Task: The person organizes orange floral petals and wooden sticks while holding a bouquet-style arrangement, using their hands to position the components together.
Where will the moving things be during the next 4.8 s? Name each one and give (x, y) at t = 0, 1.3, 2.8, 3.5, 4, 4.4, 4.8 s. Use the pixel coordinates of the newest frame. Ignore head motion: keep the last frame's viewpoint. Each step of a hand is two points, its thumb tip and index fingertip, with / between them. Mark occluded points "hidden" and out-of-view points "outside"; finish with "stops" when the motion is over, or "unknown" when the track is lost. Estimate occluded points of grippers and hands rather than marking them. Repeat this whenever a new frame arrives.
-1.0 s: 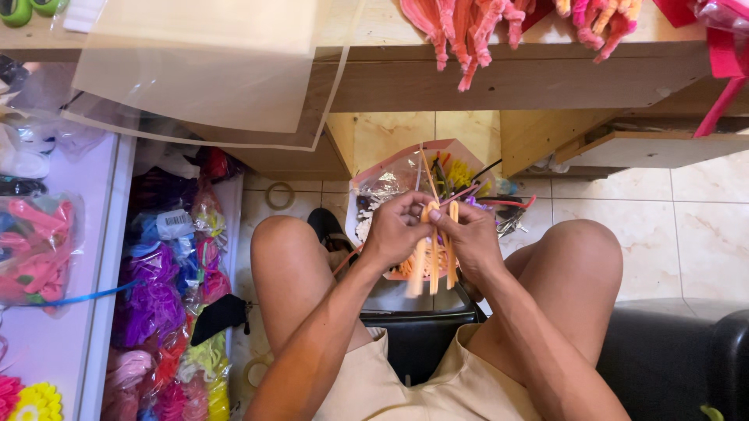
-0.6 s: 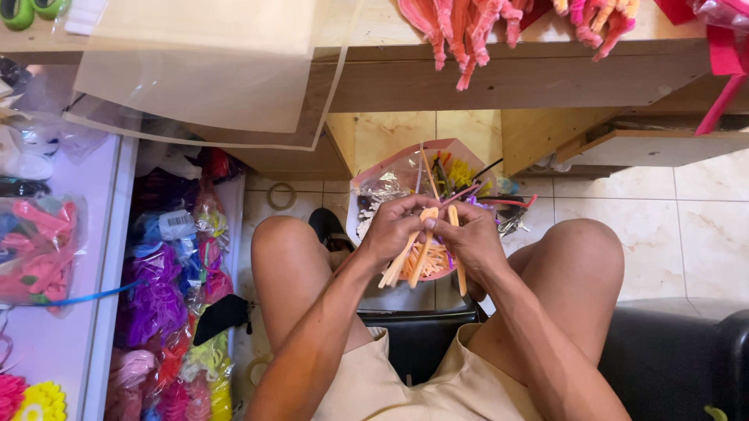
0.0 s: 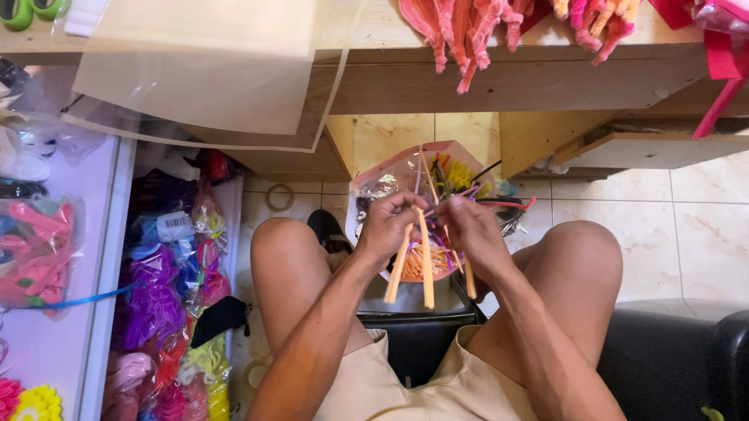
bunch of orange pipe cleaners: (419, 243) (426, 249) (411, 241) (438, 242) (439, 232) (447, 235) (446, 231)
left hand: (418, 218)/(428, 204) (431, 217)/(437, 203) (422, 209)/(423, 195) (444, 238)/(444, 230) (444, 236)/(451, 236) (448, 232)/(452, 249) (444, 230)/(447, 244)
right hand: (452, 196)/(433, 218) (459, 208)/(457, 204) (425, 253)/(427, 206) (461, 192)/(452, 201) (462, 195)/(453, 201) (473, 188)/(461, 196) (478, 190)/(466, 197)

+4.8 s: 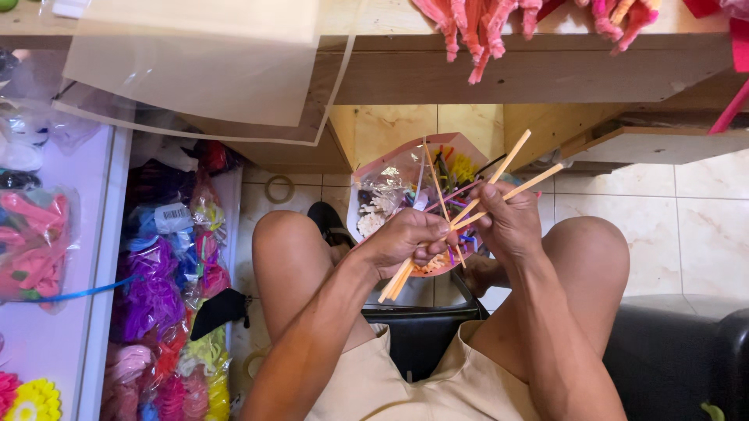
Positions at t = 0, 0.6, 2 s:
bunch of orange pipe cleaners: (452, 227) (441, 220) (438, 236)
left hand: (450, 226)/(453, 240) (435, 221)/(441, 235) (437, 231)/(440, 241)
right hand: (485, 185)/(472, 193) (456, 208)/(456, 211) (439, 230)/(446, 237)

